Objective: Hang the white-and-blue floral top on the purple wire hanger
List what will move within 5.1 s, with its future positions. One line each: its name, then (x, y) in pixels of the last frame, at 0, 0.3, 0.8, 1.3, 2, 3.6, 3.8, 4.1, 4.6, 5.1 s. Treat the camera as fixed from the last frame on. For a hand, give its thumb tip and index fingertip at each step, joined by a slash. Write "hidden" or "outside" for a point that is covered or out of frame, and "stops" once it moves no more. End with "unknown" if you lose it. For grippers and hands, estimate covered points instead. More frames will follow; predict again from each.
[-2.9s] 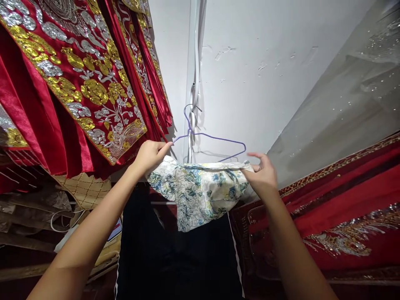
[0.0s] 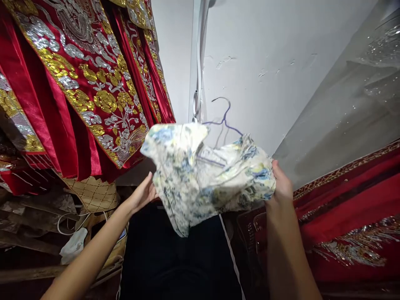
white-and-blue floral top: (203, 177) (188, 176) (186, 184) (179, 183) (185, 179) (190, 178) (197, 182) (204, 187) (200, 199) (203, 211)
purple wire hanger: (219, 136) (194, 143) (197, 151) (197, 150) (196, 149) (191, 149) (191, 146) (191, 147) (186, 150) (191, 152)
left hand: (158, 173)/(168, 176) (171, 190)/(170, 183) (169, 207)/(169, 202) (166, 207)/(161, 200) (185, 216)/(185, 220) (149, 175)/(151, 182) unknown
right hand: (268, 159)/(256, 159) (243, 158)/(237, 157) (223, 189)/(219, 194) (190, 199)/(192, 211) (197, 178)/(194, 184) (192, 194)/(190, 203) (188, 200)/(192, 211) (200, 183)/(193, 194) (197, 215)/(195, 208) (215, 195)/(213, 193)

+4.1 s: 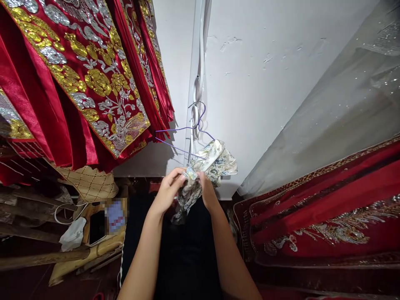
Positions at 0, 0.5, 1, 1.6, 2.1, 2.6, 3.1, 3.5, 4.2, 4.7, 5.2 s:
white-and-blue floral top: (203, 177) (200, 189) (201, 200) (184, 189) (184, 184) (201, 175) (200, 174) (210, 168) (168, 202) (190, 165) (193, 172)
purple wire hanger: (191, 137) (186, 140) (191, 142) (191, 142) (206, 142) (198, 139) (198, 140) (216, 123) (160, 183) (188, 123) (193, 140)
left hand: (185, 176)/(188, 177) (198, 172)/(210, 180) (193, 195)/(191, 199) (154, 181)/(151, 187) (169, 144)/(175, 140) (165, 139)/(164, 135) (163, 142)/(162, 141) (176, 135)/(177, 130) (166, 178)/(164, 187) (174, 167)/(178, 152) (184, 185)/(184, 185)
right hand: (199, 173)/(192, 184) (197, 204)/(194, 197) (214, 185)/(212, 183) (204, 160)/(204, 161) (209, 171)/(205, 161) (240, 156)/(239, 165) (249, 152)/(233, 157) (265, 151)/(256, 152) (206, 173)/(201, 171) (234, 132)/(227, 136) (243, 153)/(235, 155)

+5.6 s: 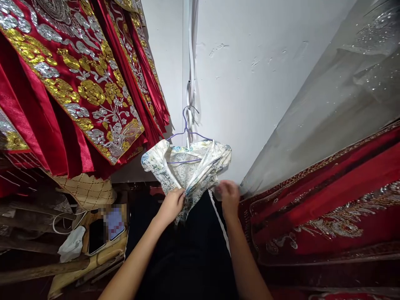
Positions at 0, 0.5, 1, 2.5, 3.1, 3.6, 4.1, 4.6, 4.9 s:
white-and-blue floral top: (186, 172) (184, 171) (188, 170) (190, 157) (190, 161) (202, 171) (208, 168) (203, 190) (188, 202)
purple wire hanger: (186, 142) (185, 141) (185, 141) (185, 141) (185, 141) (195, 145) (197, 143) (206, 139) (191, 140)
left hand: (184, 195)/(187, 199) (187, 196)/(189, 188) (187, 161)/(174, 159) (194, 153)/(186, 149) (193, 160)/(189, 150) (189, 190)/(187, 172) (183, 177)/(182, 178) (171, 168)/(167, 179) (171, 187)/(169, 186)
right hand: (220, 185)/(219, 184) (185, 199)/(184, 199) (185, 191)/(188, 195) (196, 155)/(191, 153) (196, 154)/(194, 155) (253, 146)/(247, 150) (284, 138)/(279, 138) (247, 179)/(249, 177) (207, 188)/(207, 188)

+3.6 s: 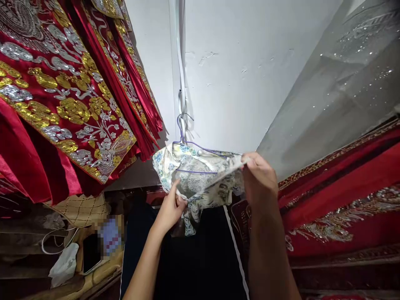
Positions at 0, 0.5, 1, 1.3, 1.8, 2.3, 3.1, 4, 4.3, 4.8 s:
white-and-blue floral top: (197, 183) (203, 179) (199, 199) (185, 213) (188, 219) (185, 212) (189, 197) (175, 195) (171, 188) (188, 182)
purple wire hanger: (189, 153) (191, 153) (200, 147) (185, 151) stops
left hand: (186, 202)/(182, 182) (179, 187)/(177, 187) (166, 178)/(162, 190) (167, 200)/(165, 198) (195, 227)/(193, 206) (172, 212)/(162, 190) (153, 205)/(155, 210) (137, 189)/(138, 188) (148, 164)/(151, 154) (144, 156)/(147, 153)
right hand: (247, 159)/(241, 162) (276, 149)/(272, 150) (242, 184)/(244, 183) (204, 197)/(204, 196) (194, 210)/(189, 225) (182, 226)/(187, 229) (207, 175)/(209, 162) (207, 174)/(211, 180) (195, 182)/(194, 181) (233, 171)/(232, 164)

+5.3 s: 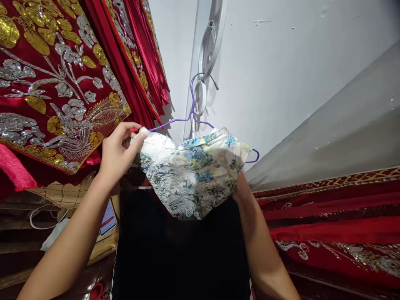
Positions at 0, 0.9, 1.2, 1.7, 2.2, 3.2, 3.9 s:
white-and-blue floral top: (193, 171) (194, 242) (158, 230) (179, 206) (198, 173) (185, 176) (181, 176)
purple wire hanger: (194, 132) (169, 208) (158, 204) (175, 174) (198, 138) (196, 140) (194, 138)
left hand: (146, 138)/(144, 131) (196, 194)/(201, 195) (190, 182)/(212, 207) (169, 166)/(178, 154) (164, 176)/(165, 169) (174, 198)/(170, 184) (176, 199)/(172, 185)
right hand: (242, 159)/(229, 160) (208, 170)/(205, 154) (220, 167)/(215, 171) (267, 161)/(256, 174) (281, 147)/(266, 156) unknown

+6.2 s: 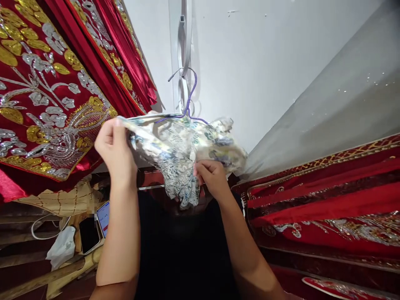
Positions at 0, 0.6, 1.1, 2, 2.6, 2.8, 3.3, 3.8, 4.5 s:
white-and-blue floral top: (184, 154) (194, 157) (189, 165) (185, 199) (195, 183) (185, 188) (173, 180) (163, 174) (194, 175)
purple wire hanger: (186, 125) (189, 123) (184, 131) (186, 127) (186, 127) (186, 127) (186, 127) (186, 127) (196, 132)
left hand: (120, 123)/(126, 126) (139, 133)/(142, 139) (151, 177)/(154, 175) (180, 179)/(182, 183) (175, 202)/(168, 209) (169, 204)/(163, 211) (131, 171)/(140, 165) (119, 171)/(123, 169) (146, 139)/(152, 135)
right hand: (194, 164)/(194, 176) (216, 175)/(216, 187) (208, 179)/(207, 189) (187, 198)/(185, 204) (214, 146)/(211, 136) (199, 153)/(196, 150) (212, 165)/(214, 169) (210, 165)/(215, 169) (245, 158)/(250, 147)

